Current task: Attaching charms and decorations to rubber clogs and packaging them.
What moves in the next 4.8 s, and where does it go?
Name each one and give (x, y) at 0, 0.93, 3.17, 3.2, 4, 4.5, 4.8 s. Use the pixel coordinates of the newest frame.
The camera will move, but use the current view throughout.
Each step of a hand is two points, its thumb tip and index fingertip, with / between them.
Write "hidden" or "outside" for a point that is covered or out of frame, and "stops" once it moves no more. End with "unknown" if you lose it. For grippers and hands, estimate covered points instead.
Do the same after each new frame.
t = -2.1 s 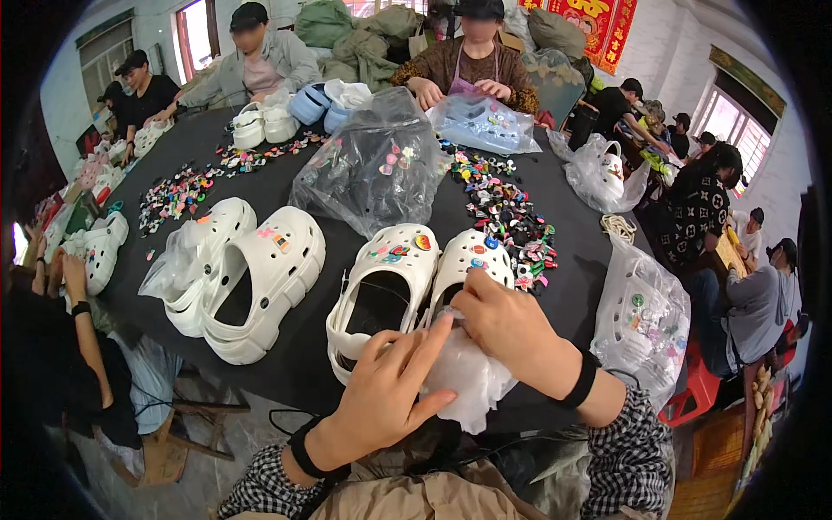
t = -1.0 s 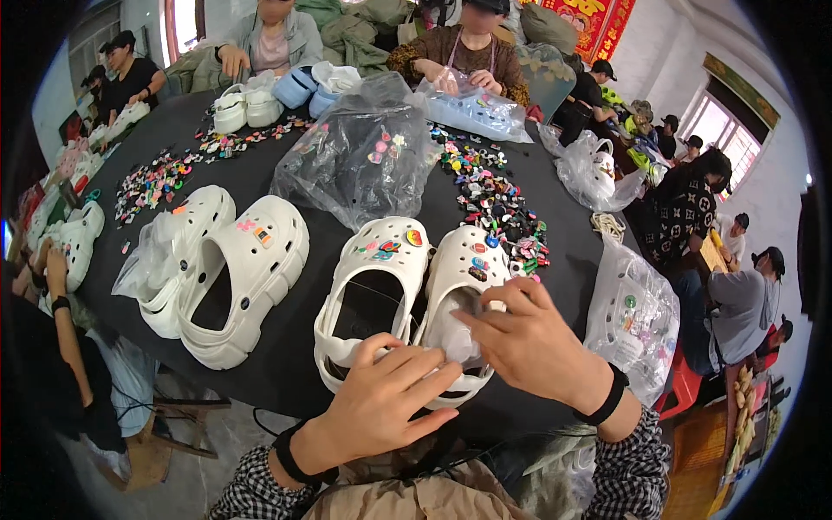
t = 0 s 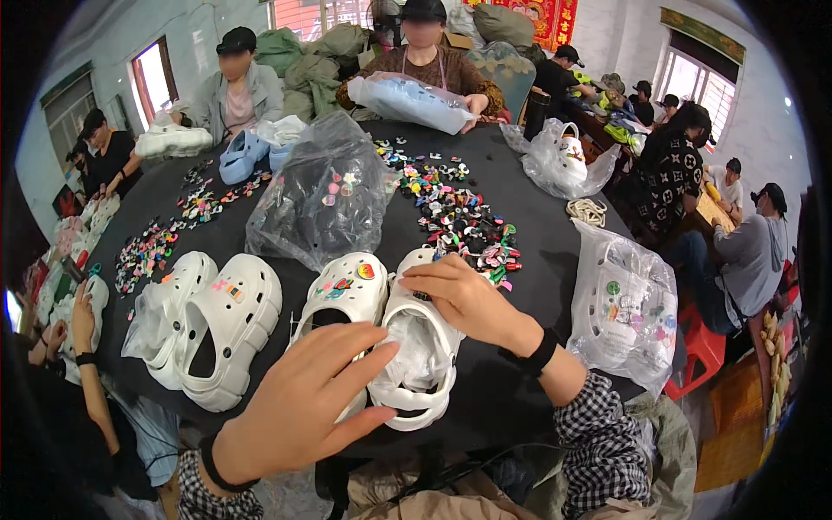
small dark shoe charm: hidden hidden hidden hidden (481, 239) (445, 266) (428, 288)
left hand: (383, 417)/(394, 345) (408, 389)/(405, 328) (381, 414)/(362, 381) (381, 414)/(363, 380) (381, 413)/(361, 381) (377, 412)/(360, 379) (384, 420)/(356, 373)
right hand: (435, 296)/(408, 283) (435, 304)/(434, 296) (478, 252)/(473, 248) (472, 254)/(467, 250) (483, 238)/(474, 229) (452, 270)/(437, 251) (432, 292)/(423, 283)

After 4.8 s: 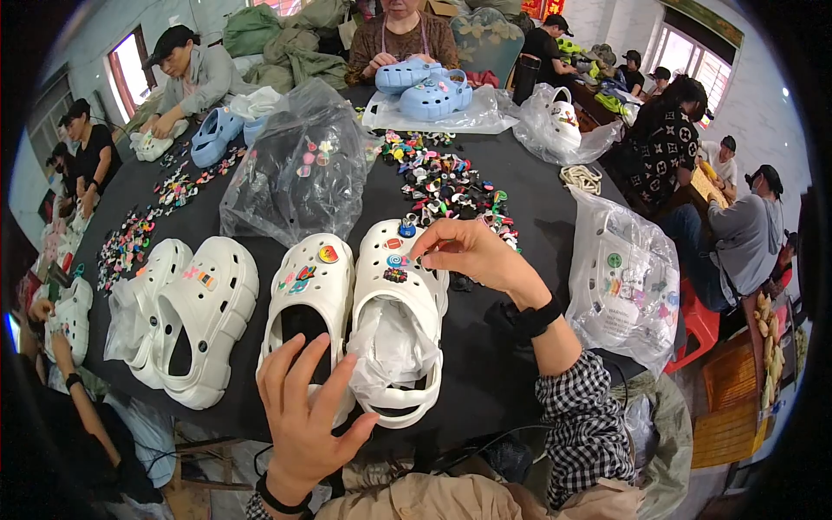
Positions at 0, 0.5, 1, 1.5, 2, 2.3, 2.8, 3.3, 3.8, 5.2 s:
left hand: (375, 412)/(342, 361) (382, 408)/(363, 361) (396, 409)/(375, 360) (394, 424)/(388, 350) (389, 305)/(415, 264) (387, 306)/(411, 266) (393, 300)/(410, 267) (389, 302)/(408, 272) (388, 303)/(408, 277) (386, 315)/(405, 280)
right hand: (423, 266)/(414, 256) (420, 260)/(418, 252) (421, 264)/(420, 257) (426, 262)/(419, 259) (421, 262)/(416, 257) (420, 262)/(420, 256) (445, 294)/(425, 270) (449, 307)/(428, 274) (446, 310)/(425, 281) (488, 246)/(487, 237)

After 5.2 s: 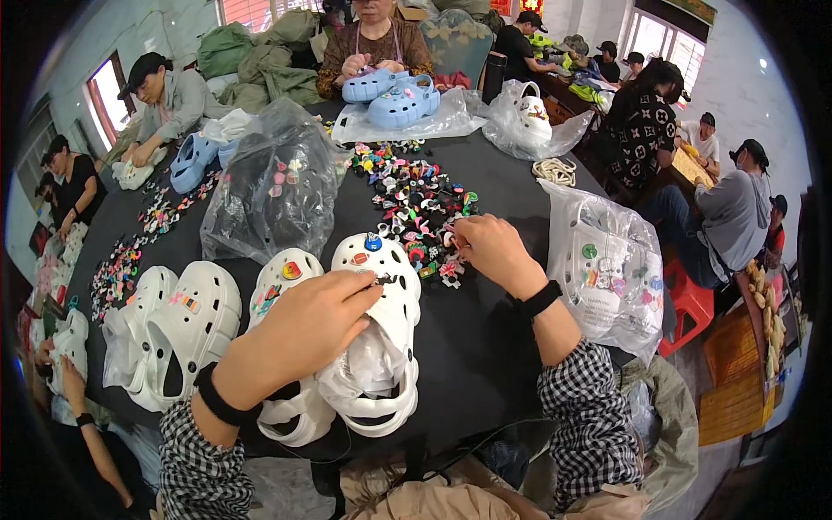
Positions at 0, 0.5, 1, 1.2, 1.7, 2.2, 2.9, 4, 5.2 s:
small orange shoe charm: hidden hidden hidden hidden (423, 226) (311, 281) (308, 302) (304, 304) hidden
left hand: (362, 325)/(377, 289) (260, 326)/(263, 290) (275, 344)/(263, 316) (272, 352)/(264, 316) (269, 348)/(261, 314) (296, 329)/(289, 299) (296, 322)/(291, 304) stops
right hand: (464, 248)/(462, 239) (465, 244)/(457, 235) (469, 247)/(472, 235) (468, 243)/(469, 232) (427, 231)/(420, 218) (319, 281)/(306, 273) (313, 299)/(306, 295) (310, 296)/(306, 290) (308, 326)/(305, 296)

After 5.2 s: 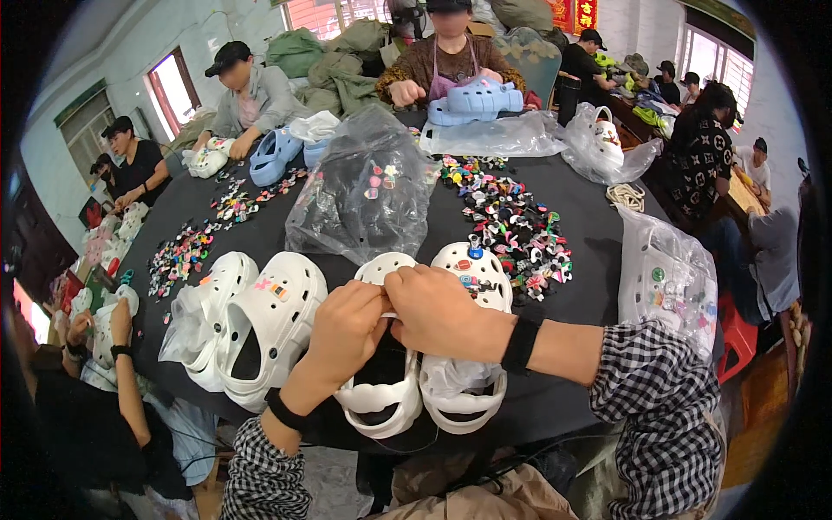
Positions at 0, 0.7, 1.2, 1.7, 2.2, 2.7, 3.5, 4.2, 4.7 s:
pair of white platform clogs with pink charms: (252, 326) (252, 326) (252, 326) (252, 326) (252, 326) (252, 326) (251, 325) (213, 287) (200, 280)
left hand: (382, 321)/(389, 306) (395, 323)/(403, 307) (389, 322)/(395, 299) (395, 319)/(405, 304) (403, 322)/(406, 306) (281, 381)/(259, 349) (252, 411)/(236, 362) (217, 361)/(194, 331) (197, 335)/(185, 302)
right hand: (398, 325)/(400, 296) (409, 325)/(411, 309) (413, 327)/(416, 293) (418, 324)/(415, 302) (421, 320)/(427, 307) (426, 321)/(425, 302) (421, 321)/(422, 299) stops

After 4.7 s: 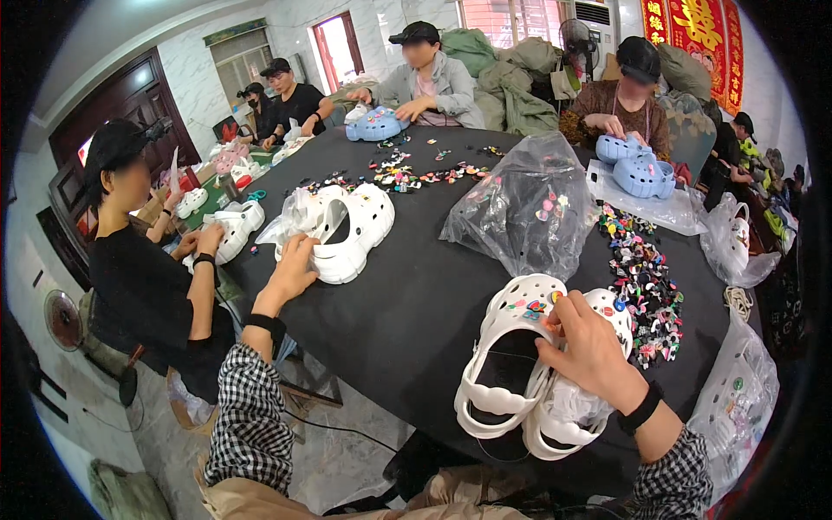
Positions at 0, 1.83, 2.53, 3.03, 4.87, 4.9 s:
pair of white clogs with colorful charms: (546, 361) (550, 359) (530, 348) (419, 261) (422, 254) (424, 253)
left hand: (315, 277)/(316, 243) (522, 457)/(563, 414) (495, 436)/(513, 413) (403, 346)/(401, 320) (384, 330)/(382, 278) (385, 329)/(382, 278)
right hand: (543, 346)/(558, 325) (675, 362)/(669, 360) (652, 373)/(647, 372) (638, 370)/(635, 371) (547, 331)/(547, 325) (555, 331)/(553, 323)

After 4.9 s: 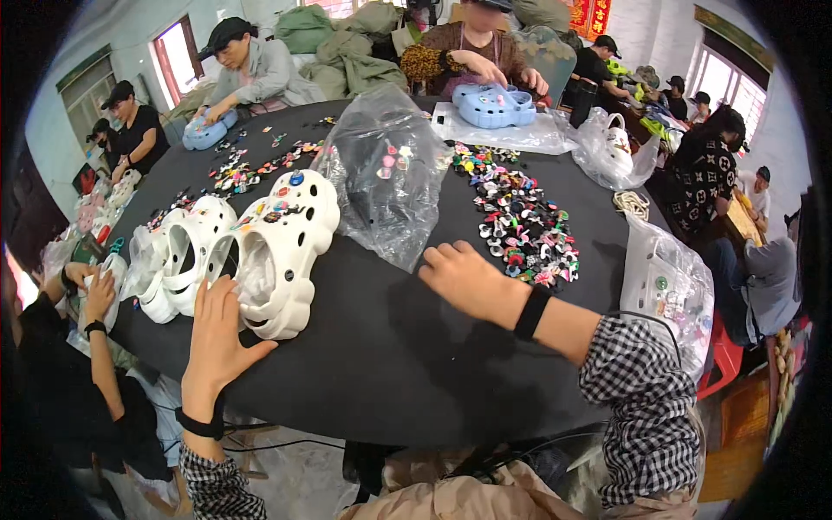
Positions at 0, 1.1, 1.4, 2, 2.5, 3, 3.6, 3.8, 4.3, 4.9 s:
clear bag of black clogs: (383, 173) (383, 173) (383, 173) (383, 173) (383, 173) (383, 173) (392, 173) (400, 136) (494, 96) (459, 321)
small black and white shoe charm: hidden (496, 249) (483, 231) (483, 231) (483, 231) (483, 231) hidden hidden hidden hidden
left hand: (264, 343)/(239, 293) (454, 325)/(468, 303) (429, 292)/(434, 278) (420, 322)/(436, 293) (433, 322)/(447, 293) (436, 321)/(449, 291) (447, 331)/(457, 299) (432, 314)/(441, 285) (375, 248)/(363, 215) (356, 276)/(367, 264)
right hand: (436, 287)/(431, 279) (491, 300)/(473, 275) (513, 269)/(496, 249) (616, 245)/(603, 228) (681, 299)/(686, 271) (526, 193)/(530, 185) (393, 131)/(406, 131) (419, 85)/(433, 86) (561, 34)/(561, 42) (506, 259)/(483, 249)

